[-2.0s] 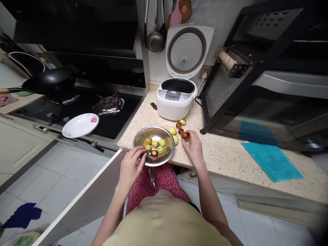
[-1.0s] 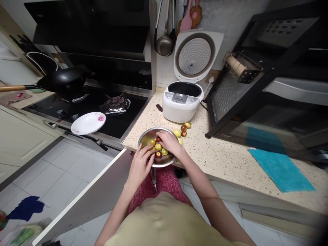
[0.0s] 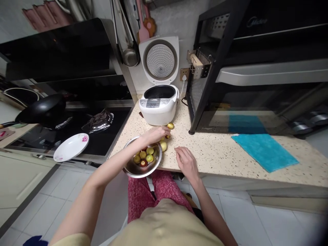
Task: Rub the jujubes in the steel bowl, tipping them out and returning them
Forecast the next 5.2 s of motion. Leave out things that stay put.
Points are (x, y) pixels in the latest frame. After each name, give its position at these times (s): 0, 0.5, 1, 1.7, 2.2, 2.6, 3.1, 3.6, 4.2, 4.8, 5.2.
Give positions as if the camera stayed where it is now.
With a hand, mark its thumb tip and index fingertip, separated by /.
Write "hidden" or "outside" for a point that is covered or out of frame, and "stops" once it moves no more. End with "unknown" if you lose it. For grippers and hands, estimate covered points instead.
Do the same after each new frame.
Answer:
red and yellow jujube: (168, 136) (171, 137) (154, 142) (138, 152) (137, 155) hidden hidden hidden (139, 148) stops
brown mottled jujube: (167, 130) (167, 130) (167, 130) (167, 130) (167, 130) (167, 130) hidden hidden (176, 153) (176, 156) (143, 153)
yellow-brown jujube: (171, 126) (171, 126) (171, 126) (171, 126) (171, 126) (171, 126) (171, 130) (172, 135) (180, 145) stops
left hand: (166, 134)/(170, 137) (173, 135)/(175, 138) (155, 144)/(158, 141) (139, 147)/(142, 144) (138, 150)/(140, 149) (157, 134)/(162, 130) (172, 138)/(176, 129) (173, 140)/(178, 132) (174, 155)/(183, 151) (173, 155)/(177, 155) (152, 153)/(155, 146)
right hand: (179, 154)/(172, 150) (181, 153)/(175, 150) (181, 153)/(175, 151) (180, 152)/(175, 151) (179, 152)/(175, 151) (180, 153)/(175, 151) (180, 152)/(175, 151) (181, 152)/(175, 151) (187, 151)/(183, 148) (185, 151)/(178, 145) (181, 151)/(177, 143)

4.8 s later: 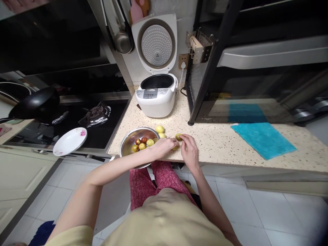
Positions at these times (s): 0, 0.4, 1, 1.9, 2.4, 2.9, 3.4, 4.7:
brown mottled jujube: (175, 147) (142, 146) (134, 155) (138, 159) hidden hidden hidden hidden
yellow-brown jujube: (178, 137) (178, 137) (176, 138) (151, 150) (147, 156) stops
left hand: (172, 146)/(177, 147) (151, 145)/(154, 138) (136, 159)/(138, 151) (141, 167)/(140, 159) (142, 171)/(143, 162) (141, 170)/(143, 160) (138, 170)/(141, 157) (141, 171)/(142, 157)
right hand: (184, 142)/(177, 136) (180, 143)/(176, 134) (176, 142)/(173, 137) (151, 154)/(145, 150) (149, 154)/(143, 157) (147, 161)/(142, 161) (162, 142)/(157, 139) (163, 142)/(164, 134)

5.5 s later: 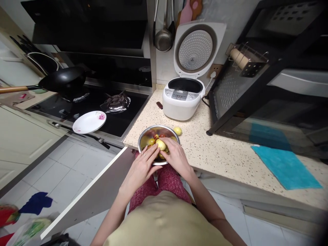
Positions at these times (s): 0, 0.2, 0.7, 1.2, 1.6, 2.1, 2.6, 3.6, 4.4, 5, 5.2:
steel bowl: (159, 145) (159, 145) (159, 145) (159, 145) (159, 145) (159, 145) (159, 145) (164, 145) (192, 133) (196, 132) (201, 131)
large pale yellow jujube: (161, 145) (161, 144) (161, 145) (161, 145) (161, 145) (161, 145) (161, 145) (161, 145) (177, 134) hidden hidden
large pale yellow jujube: (177, 131) (177, 131) (177, 131) (179, 129) (160, 136) (158, 136) (160, 135) (160, 135) (179, 128) (176, 125) (176, 125)
left hand: (161, 166)/(163, 147) (161, 166)/(163, 147) (158, 166)/(160, 146) (152, 162)/(153, 143) (152, 162)/(151, 144) (153, 161)/(153, 143) (150, 157)/(149, 140) (159, 143)/(155, 128) (185, 132)/(180, 122) (188, 137)/(183, 124) (193, 143)/(189, 127)
right hand: (162, 149)/(158, 140) (163, 148)/(161, 140) (181, 135)/(175, 127) (181, 132)/(176, 124) (167, 137)/(152, 135) (169, 140)/(151, 133) (184, 142)/(174, 135) (177, 147)/(178, 152) (206, 129)/(211, 137) (210, 124)/(216, 130) (212, 123)/(218, 130)

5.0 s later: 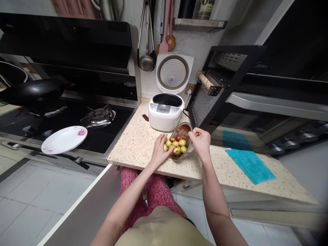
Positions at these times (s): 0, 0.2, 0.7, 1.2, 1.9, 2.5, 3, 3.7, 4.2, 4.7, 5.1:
steel bowl: (180, 141) (184, 140) (187, 140) (196, 143) (157, 165) (147, 159) stops
green jujube: (183, 149) (183, 149) (183, 149) (183, 149) (183, 149) (183, 149) (192, 148) (192, 148) (192, 149) (155, 159) (149, 166)
small yellow jujube: (156, 153) (156, 153) (156, 153) (156, 153) (136, 152) (117, 151) (132, 152) (154, 157) (151, 156) stops
left hand: (174, 146)/(168, 135) (178, 152)/(174, 137) (179, 155)/(181, 143) (176, 154)/(180, 146) (140, 144)/(142, 141) (121, 148)/(121, 144) (137, 151)/(135, 143) (152, 159)/(153, 155) (150, 161)/(149, 154) (143, 170)/(143, 159) (142, 168)/(143, 159)
right hand: (191, 133)/(196, 139) (192, 133)/(197, 138) (193, 133)/(197, 138) (205, 141)/(209, 147) (175, 156)/(180, 164) (164, 150)/(170, 156) (184, 149)/(184, 152) (190, 151)/(190, 145) (190, 150)/(191, 147) (155, 163)/(150, 158) (154, 167)/(146, 165)

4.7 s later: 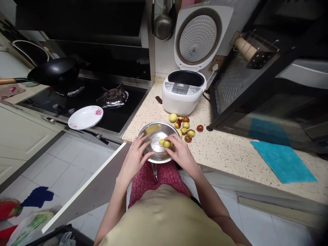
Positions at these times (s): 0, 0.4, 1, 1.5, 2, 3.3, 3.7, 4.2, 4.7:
dark red jujube: (200, 128) (200, 128) (199, 129) (199, 129) (180, 132) (154, 149) stops
brown mottled jujube: (188, 139) (188, 139) (188, 139) (188, 139) (188, 139) (188, 138) (187, 139) (163, 139) (155, 141)
green jujube: (167, 143) (160, 149) (165, 148) stops
right hand: (166, 147)/(162, 142) (166, 150)/(157, 148) (194, 130)/(189, 128) (201, 131)/(195, 127) (179, 134)/(174, 128) (191, 139)/(187, 137) (188, 141)/(185, 135) (163, 142)/(159, 137) (158, 143)/(152, 142)

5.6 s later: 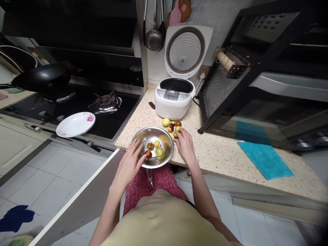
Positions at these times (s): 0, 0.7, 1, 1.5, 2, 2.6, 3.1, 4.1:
yellow-brown jujube: (182, 135) (182, 135) (182, 135) (182, 135) (183, 134) (182, 136) (154, 137) (152, 140)
yellow speckled jujube: (176, 135) (179, 138) (158, 148) (151, 152) stops
right hand: (178, 139)/(174, 131) (180, 139)/(177, 135) (158, 151)/(155, 147) (153, 154)/(149, 152) (184, 134)/(181, 132) (181, 137)/(181, 132) (155, 140)/(151, 134) (165, 139)/(161, 138)

